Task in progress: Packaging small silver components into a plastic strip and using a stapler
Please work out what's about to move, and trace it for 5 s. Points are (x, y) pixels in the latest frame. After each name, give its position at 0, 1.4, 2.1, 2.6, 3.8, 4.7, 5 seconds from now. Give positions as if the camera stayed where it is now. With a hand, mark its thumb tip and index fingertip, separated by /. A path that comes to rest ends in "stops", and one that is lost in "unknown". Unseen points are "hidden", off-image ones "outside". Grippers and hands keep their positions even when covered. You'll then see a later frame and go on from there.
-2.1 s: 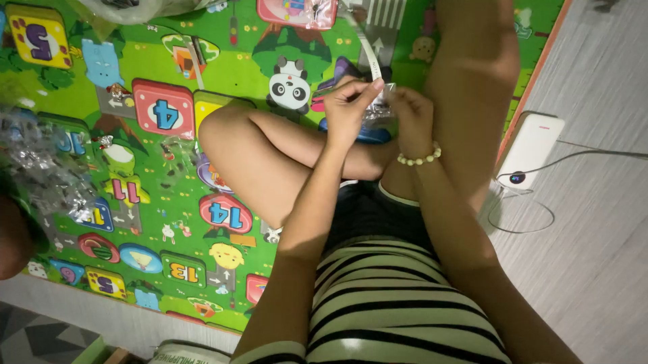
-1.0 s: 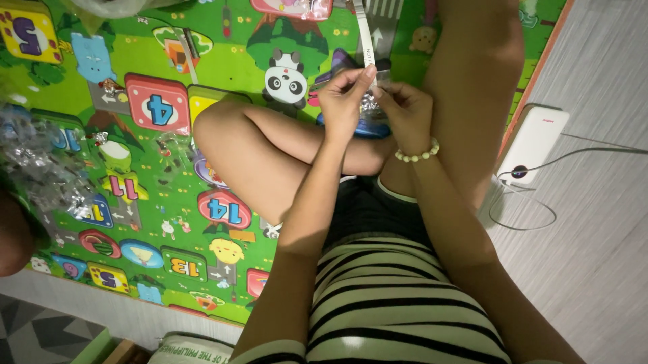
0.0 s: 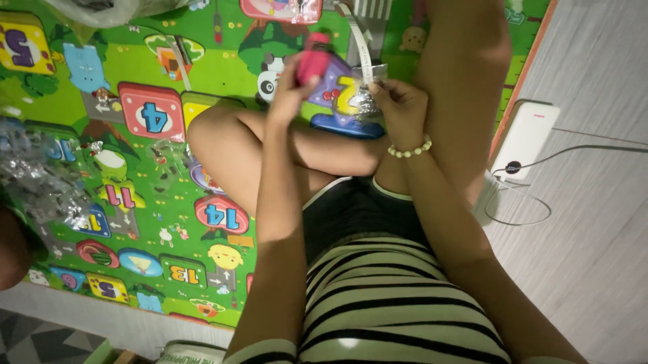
pink stapler: (313, 61) (355, 81) (342, 93) stops
white strip with stapled packets: (369, 81) (361, 81) (386, 76) (382, 78) (379, 82) (375, 83) (373, 86)
small clear packet of components: hidden hidden outside outside (331, 15) (370, 102) (369, 108)
left hand: (323, 78)/(313, 52) (339, 61)/(341, 73) (327, 22)/(314, 7) (311, 31)/(313, 24) (339, 24)/(340, 22) (362, 87)/(363, 83) (367, 88)/(365, 79)
right hand: (371, 85)/(372, 84) (363, 89)/(364, 91) (385, 78)/(387, 83) (383, 81)/(384, 88) (383, 85)/(379, 86) (377, 87)/(373, 86) (372, 90)/(370, 88)

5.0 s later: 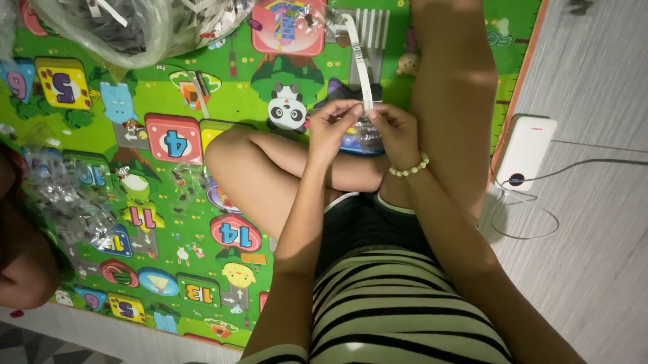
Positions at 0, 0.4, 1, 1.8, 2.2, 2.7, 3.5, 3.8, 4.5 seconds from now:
pink stapler: (309, 122) (309, 122) (309, 122) (341, 100) (335, 105) (357, 111) (362, 106) (357, 106) (313, 114)
left hand: (362, 108)/(360, 101) (362, 104)/(359, 101) (364, 105)/(361, 102) (351, 114)/(343, 92) (324, 79)/(324, 114) (356, 78)/(353, 105) (356, 80)/(352, 100) (346, 75)/(344, 101) (356, 141)/(352, 99)
right hand: (367, 110)/(366, 108) (366, 111)/(366, 108) (364, 112)/(366, 110) (372, 109)/(375, 109) (371, 109)/(373, 109) (369, 110)/(368, 112) (368, 112)/(366, 113) (361, 122)/(361, 124) (379, 140)/(402, 85)

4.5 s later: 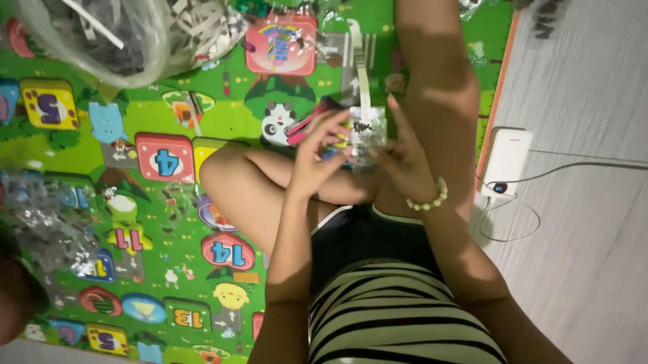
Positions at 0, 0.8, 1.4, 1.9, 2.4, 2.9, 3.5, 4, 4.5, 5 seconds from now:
white strip with stapled packets: (366, 126) (358, 174) (366, 173) (363, 180) (370, 180) (364, 175) (371, 178) (375, 176) (367, 172) (378, 167)
left hand: (351, 150)/(346, 111) (357, 200)/(348, 162) (366, 201)/(349, 147) (358, 169)/(342, 144) (360, 211)/(361, 184) (361, 179)/(353, 179) (361, 190)/(359, 174) (363, 193)/(369, 175) (356, 172)/(354, 171) (366, 192)/(369, 176)
right hand: (373, 149)/(392, 98) (368, 158)/(372, 156) (371, 151)/(374, 152) (352, 198)/(363, 158) (369, 163)/(376, 152) (371, 168)/(367, 152) (364, 167)/(379, 145) (368, 164)/(380, 143) (361, 195)/(368, 144) (372, 160)/(382, 143)

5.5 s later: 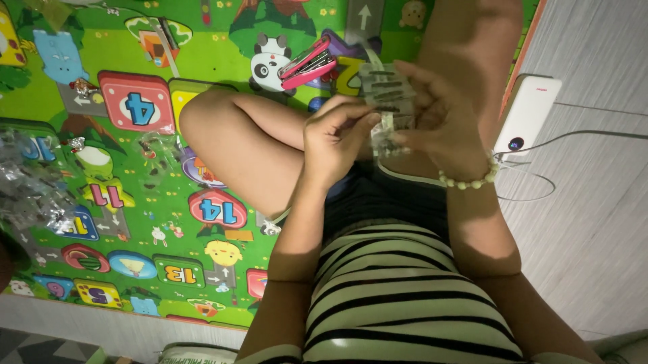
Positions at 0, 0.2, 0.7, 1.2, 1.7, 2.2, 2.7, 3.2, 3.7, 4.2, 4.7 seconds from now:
white strip with stapled packets: (388, 111) (392, 116) (398, 114) (393, 118) (397, 118) (395, 124) (395, 124) (397, 123) (393, 120) stops
left hand: (376, 116)/(373, 113) (381, 117)/(375, 111) (386, 141)/(391, 124) (385, 112)/(386, 107) (386, 140)/(396, 122) (386, 122)/(381, 96) (387, 127)/(386, 122) (388, 131)/(392, 123) (389, 133)/(387, 132) (381, 127)/(377, 103) (386, 133)/(387, 130)
right hand: (392, 139)/(399, 67) (390, 116)/(401, 68) (389, 96)/(398, 77) (388, 121)/(398, 76) (395, 111)/(404, 76) (394, 119)/(406, 72) (402, 107)/(403, 72) (401, 119)/(409, 69) (399, 116)/(401, 70) (392, 121)/(410, 61) (396, 118)/(407, 64)

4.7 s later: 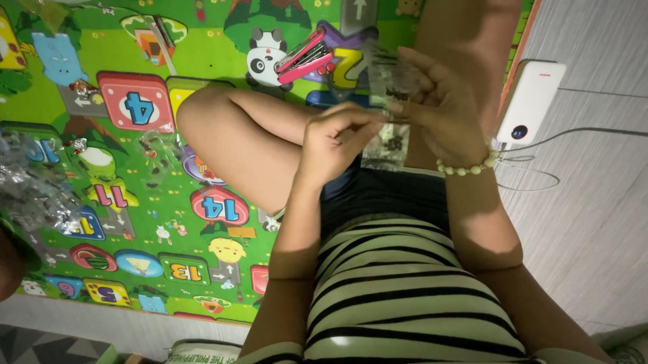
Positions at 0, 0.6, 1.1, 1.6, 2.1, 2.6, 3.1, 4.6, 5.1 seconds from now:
white strip with stapled packets: (389, 106) (395, 104) (391, 100) (393, 93) (367, 88) (388, 41) (377, 45) (371, 73) (372, 73)
small clear packet of components: hidden hidden hidden hidden hidden outside outside (369, 93) (371, 90)
left hand: (381, 123)/(382, 121) (388, 151)/(388, 94) (399, 136)/(369, 73) (363, 177)/(354, 71) (355, 91)/(356, 84) outside outside (372, 75)/(371, 70) (366, 71)/(368, 68)
right hand: (391, 109)/(401, 53) (392, 113)/(406, 49) (401, 100)/(405, 50) (388, 108)/(413, 71) (371, 115)/(380, 66) (386, 42)/(389, 45) (380, 42)/(380, 44) (372, 80)/(369, 84) (374, 81)/(375, 77)

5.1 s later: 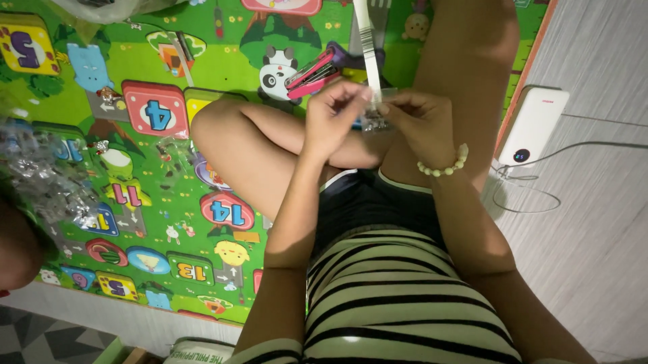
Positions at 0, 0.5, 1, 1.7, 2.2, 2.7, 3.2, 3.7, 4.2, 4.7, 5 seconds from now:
pink stapler: (313, 74) (327, 68) (333, 79) (370, 88) (375, 89) (373, 87) (356, 71) (342, 77) (342, 72) (331, 77) (331, 77)
white strip with stapled packets: (377, 98) (387, 92) (387, 88) (378, 93) (376, 95) (374, 97) (382, 84) outside outside stops
small clear packet of components: (376, 113) (385, 106) (384, 101) (379, 112) (381, 119) (377, 121) hidden hidden hidden hidden hidden
left hand: (371, 95)/(373, 93) (330, 78)/(316, 43) (310, 66)/(330, 75) (361, 64)/(353, 82) (364, 69)/(353, 81) (356, 69)/(348, 79) (335, 49)/(337, 66) (353, 88)/(332, 62) (356, 89)/(335, 61) (174, 8)/outside outside/(170, 4)
right hand: (379, 106)/(380, 101) (393, 93)/(394, 94) (392, 91)/(393, 89) (384, 93)/(387, 93) (384, 95)/(383, 94) (382, 100)/(386, 88) (377, 92)/(395, 106) outside outside (437, 11)/outside (413, 25)/outside

